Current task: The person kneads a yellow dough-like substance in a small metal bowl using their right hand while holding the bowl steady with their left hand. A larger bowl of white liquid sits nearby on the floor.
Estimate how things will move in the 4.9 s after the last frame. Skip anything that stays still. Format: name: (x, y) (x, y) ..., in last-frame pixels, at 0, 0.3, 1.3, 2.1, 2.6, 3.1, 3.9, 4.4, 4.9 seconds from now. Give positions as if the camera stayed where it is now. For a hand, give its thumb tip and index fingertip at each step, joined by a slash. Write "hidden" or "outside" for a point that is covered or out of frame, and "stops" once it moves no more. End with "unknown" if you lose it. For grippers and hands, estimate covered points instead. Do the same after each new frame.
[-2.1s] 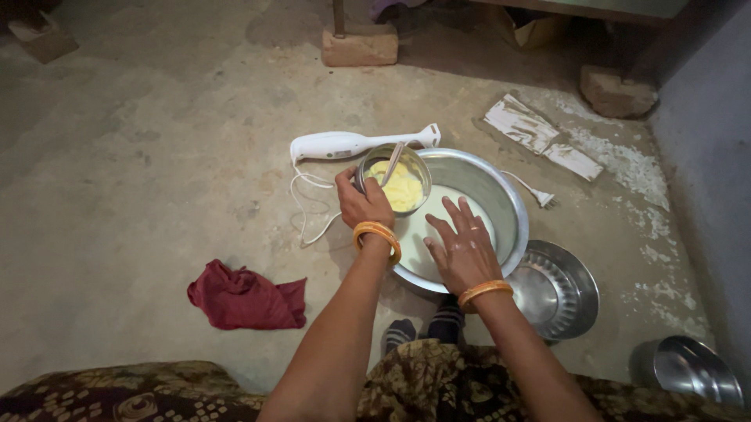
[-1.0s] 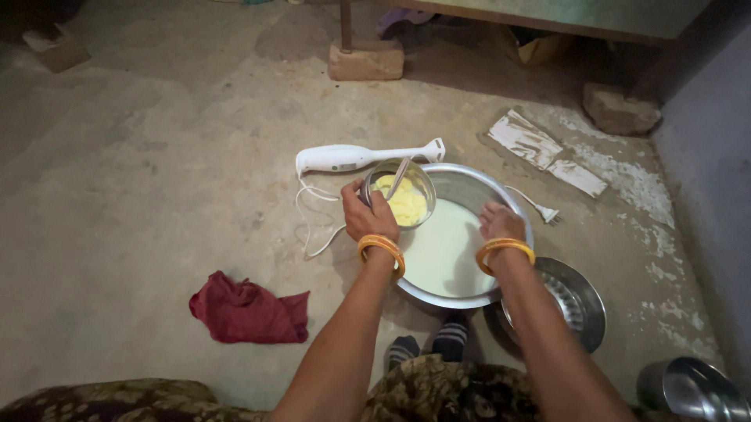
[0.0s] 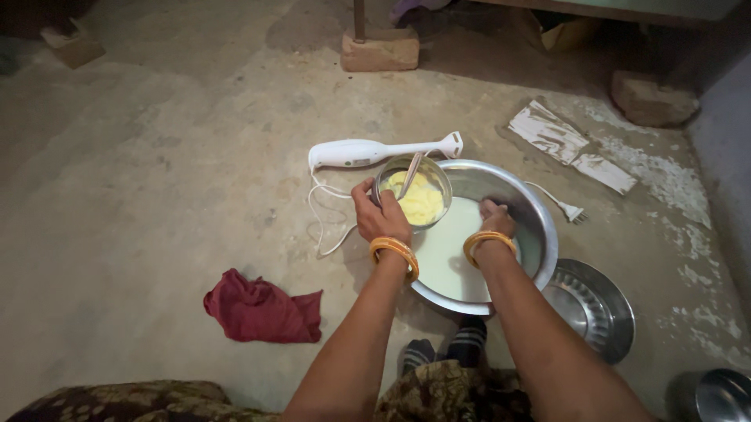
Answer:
right hand: (504, 204)/(484, 200) (490, 199)/(472, 197) (442, 209)/(438, 219) (413, 238)/(402, 236) (413, 246)/(411, 260) (423, 260)/(431, 283) (464, 257)/(490, 284) (501, 215)/(476, 242) (499, 233)/(475, 226)

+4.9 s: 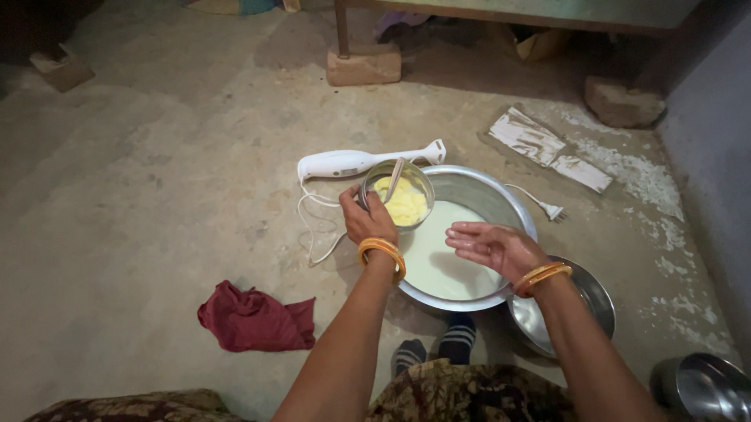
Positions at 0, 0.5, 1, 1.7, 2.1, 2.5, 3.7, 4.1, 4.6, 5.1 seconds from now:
right hand: (479, 232)/(456, 227) (479, 230)/(467, 216) (474, 226)/(472, 221) (489, 218)/(479, 208) (481, 224)/(475, 212) (479, 231)/(477, 211) (495, 220)/(489, 216) (497, 212)/(485, 221) (490, 211)/(459, 205) (422, 235)/(421, 199)

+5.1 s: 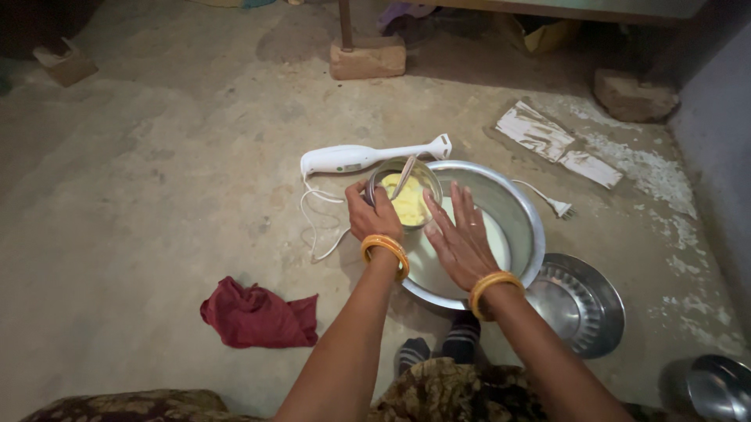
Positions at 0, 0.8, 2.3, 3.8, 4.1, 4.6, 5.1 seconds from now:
right hand: (428, 230)/(427, 194) (509, 218)/(493, 211) (504, 216)/(497, 207) (410, 240)/(400, 224) (399, 220)/(382, 224) (429, 248)/(421, 220) (461, 253)/(465, 227)

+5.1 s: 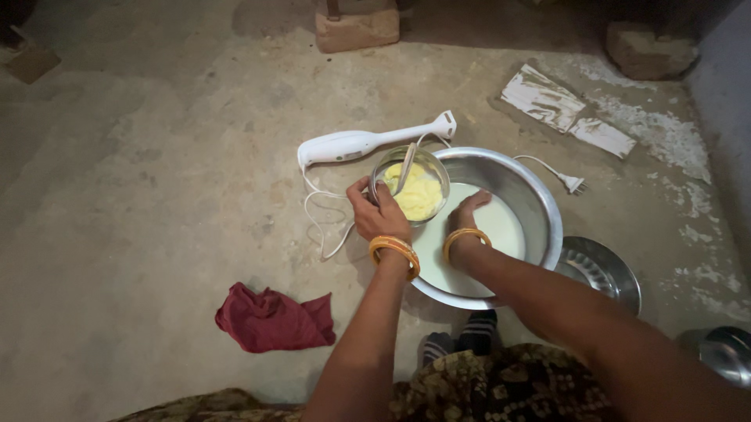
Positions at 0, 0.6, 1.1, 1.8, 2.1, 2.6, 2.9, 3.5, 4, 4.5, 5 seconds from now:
right hand: (471, 243)/(474, 215) (496, 267)/(507, 252) (457, 272)/(462, 264) (421, 259)/(427, 258) (408, 246)/(413, 251) (426, 223)/(418, 238) (463, 219)/(448, 245) (482, 225)/(456, 245) (497, 222)/(467, 230) (500, 217)/(477, 213) (497, 227)/(492, 205)

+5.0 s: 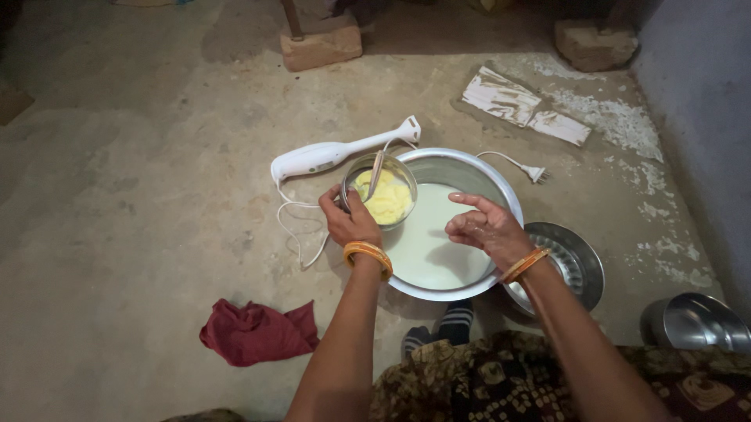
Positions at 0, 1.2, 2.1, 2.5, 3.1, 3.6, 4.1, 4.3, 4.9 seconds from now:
right hand: (458, 220)/(453, 201) (462, 226)/(469, 230) (432, 239)/(404, 196) (446, 244)/(423, 215) (444, 195)/(435, 187) (445, 191)/(434, 190) (451, 185)/(431, 193) (455, 183)/(426, 183) (438, 222)/(429, 204)

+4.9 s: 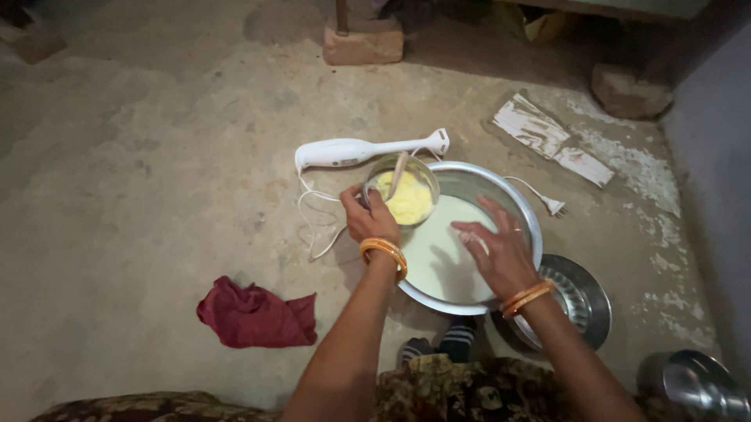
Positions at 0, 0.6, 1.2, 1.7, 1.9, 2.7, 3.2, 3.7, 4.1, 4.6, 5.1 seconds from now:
left hand: (373, 192)/(361, 189) (378, 192)/(363, 187) (382, 192)/(367, 181) (382, 190)/(368, 183) (382, 188)/(367, 181) (386, 190)/(372, 184) (386, 190)/(372, 185) (385, 190)/(371, 185) (388, 190)/(373, 178) (389, 189)/(375, 179) (385, 190)/(369, 184)
right hand: (463, 239)/(456, 220) (475, 221)/(460, 218) (442, 203)/(445, 203) (449, 216)/(451, 206) (458, 204)/(449, 219) (461, 262)/(468, 222) (462, 263)/(467, 228) (461, 267)/(462, 228) (452, 219)/(450, 205) (440, 224)/(437, 216) (454, 256)/(442, 212)

